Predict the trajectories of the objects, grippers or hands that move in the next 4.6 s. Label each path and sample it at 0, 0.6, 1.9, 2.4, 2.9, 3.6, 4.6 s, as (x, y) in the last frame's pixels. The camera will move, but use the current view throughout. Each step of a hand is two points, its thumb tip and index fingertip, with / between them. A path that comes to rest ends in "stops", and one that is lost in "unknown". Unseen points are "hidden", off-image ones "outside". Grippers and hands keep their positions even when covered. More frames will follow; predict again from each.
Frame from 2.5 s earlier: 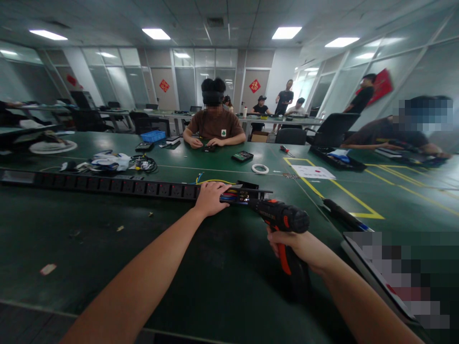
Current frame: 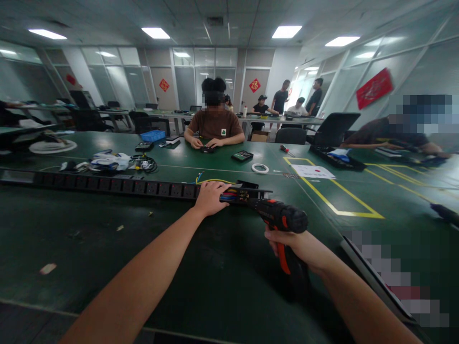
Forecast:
right hand: (265, 234)/(270, 239) (265, 234)/(270, 238) (265, 234)/(269, 237) (266, 234)/(271, 239) (265, 234)/(271, 241) (266, 234)/(271, 240) (265, 234)/(261, 228)

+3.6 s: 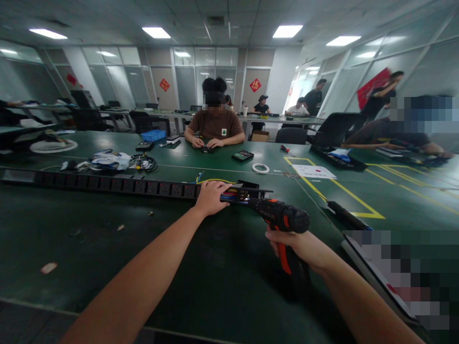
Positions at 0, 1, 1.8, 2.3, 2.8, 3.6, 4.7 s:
right hand: (266, 234)/(271, 240) (265, 234)/(262, 228) (266, 234)/(268, 236) (265, 234)/(270, 238) (266, 234)/(271, 239) (266, 234)/(273, 243) (266, 234)/(268, 236)

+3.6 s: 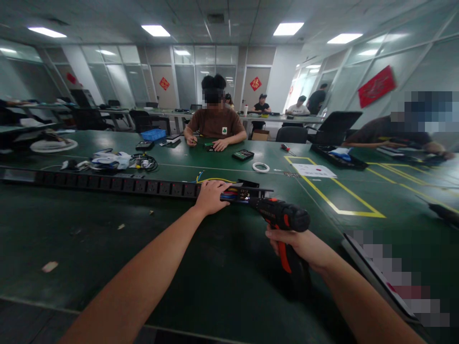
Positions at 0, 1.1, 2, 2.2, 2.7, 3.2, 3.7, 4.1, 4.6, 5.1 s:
right hand: (266, 233)/(274, 242) (267, 233)/(269, 235) (267, 234)/(273, 241) (268, 233)/(274, 240) (267, 234)/(273, 239) (267, 233)/(272, 240) (267, 234)/(272, 239) (267, 234)/(273, 241) (267, 233)/(273, 240) (268, 233)/(267, 234)

